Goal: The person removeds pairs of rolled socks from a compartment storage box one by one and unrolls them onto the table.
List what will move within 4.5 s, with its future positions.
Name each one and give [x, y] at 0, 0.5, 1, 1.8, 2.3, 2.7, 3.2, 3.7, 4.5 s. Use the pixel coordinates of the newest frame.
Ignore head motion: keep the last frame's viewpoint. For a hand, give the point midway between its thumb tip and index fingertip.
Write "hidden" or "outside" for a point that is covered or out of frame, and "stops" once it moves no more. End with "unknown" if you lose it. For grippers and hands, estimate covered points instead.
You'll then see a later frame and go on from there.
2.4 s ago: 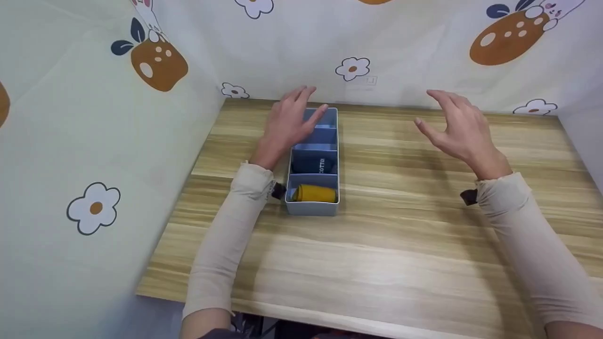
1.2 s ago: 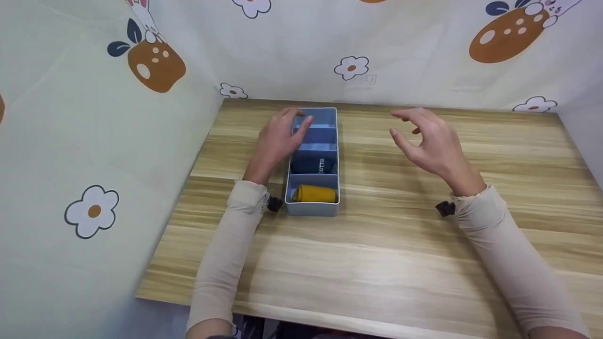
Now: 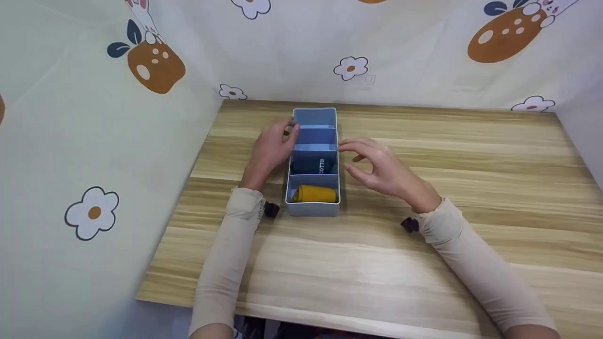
right hand: [337, 161] [318, 188] [315, 197] [315, 199] [314, 198] [314, 199] [313, 195] [316, 193] [315, 186]

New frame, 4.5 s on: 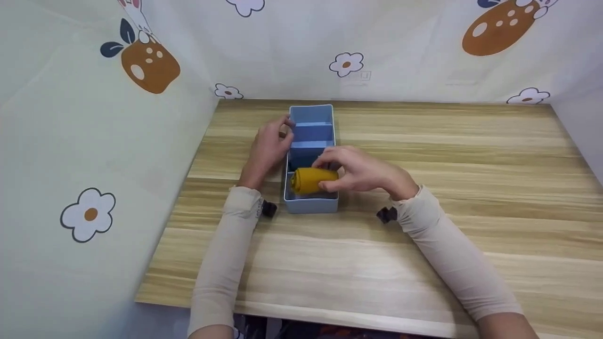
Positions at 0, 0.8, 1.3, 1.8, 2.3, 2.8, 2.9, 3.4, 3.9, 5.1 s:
yellow sock with striped cuff: [314, 180] [334, 169] [356, 164] [376, 175] [381, 173] [380, 173] [381, 173] [388, 175] stops
left hand: [289, 128] [289, 129] [289, 129] [289, 130] [289, 130] [305, 125] [322, 126] [380, 169] [383, 174] [386, 161]
right hand: [314, 182] [336, 171] [358, 167] [376, 173] [383, 168] [379, 176] [380, 176] [388, 177] [392, 175] [394, 161]

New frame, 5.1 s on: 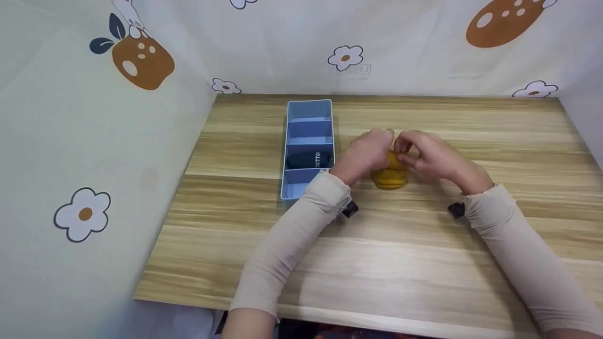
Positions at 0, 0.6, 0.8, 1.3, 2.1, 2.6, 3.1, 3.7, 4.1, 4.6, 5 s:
left hand: [386, 157] [376, 160] [374, 158] [376, 149] [373, 143] [375, 141] [372, 137] [368, 135] [367, 134] stops
right hand: [393, 158] [390, 159] [390, 155] [388, 153] [389, 144] [389, 143] [390, 135] [388, 134] [388, 136] [387, 130] [388, 129]

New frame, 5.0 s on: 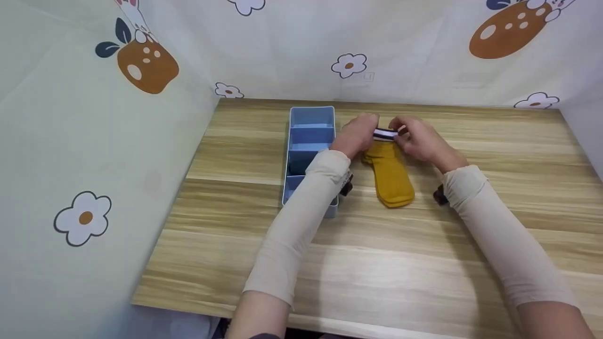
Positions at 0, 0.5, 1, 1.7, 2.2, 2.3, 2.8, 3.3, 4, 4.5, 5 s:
yellow sock with striped cuff: [390, 170] [390, 169] [391, 170] [391, 167] [390, 166] [390, 165] [390, 164] [390, 164] [391, 164] [391, 162] [399, 160]
left hand: [369, 137] [367, 134] [369, 134] [369, 126] [367, 127] [368, 129] [371, 140] [375, 148] [368, 151] [366, 151] [371, 156]
right hand: [390, 137] [389, 135] [388, 133] [391, 123] [391, 121] [391, 120] [391, 128] [392, 125] [392, 145] [397, 143] [410, 139]

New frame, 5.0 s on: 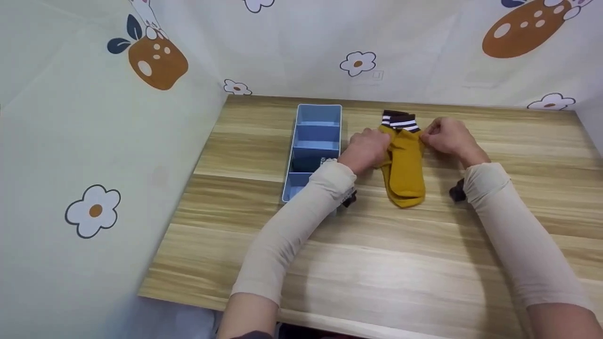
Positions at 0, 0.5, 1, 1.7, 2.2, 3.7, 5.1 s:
yellow sock with striped cuff: [407, 160] [407, 160] [408, 159] [408, 158] [420, 158] [415, 162] [412, 155]
yellow sock with striped cuff: [387, 164] [387, 163] [387, 161] [386, 160] [390, 162] [382, 167] [376, 140]
left hand: [378, 155] [375, 160] [372, 164] [376, 168] [369, 173] [368, 180] [314, 125]
right hand: [418, 139] [417, 134] [417, 134] [411, 170] [429, 173] [397, 162] [332, 162]

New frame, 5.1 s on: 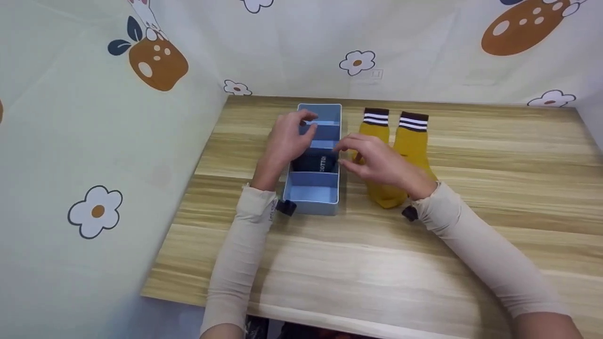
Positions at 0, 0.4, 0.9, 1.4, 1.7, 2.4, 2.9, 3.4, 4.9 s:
dark green rolled socks: [315, 163] [315, 163] [311, 162] [311, 162] [310, 162] [311, 162] [311, 161] [312, 158] [345, 145]
left hand: [314, 124] [299, 126] [295, 132] stops
right hand: [332, 161] [323, 165] [318, 163] [317, 166] [315, 167] [315, 167] [316, 164] [318, 161] [354, 149]

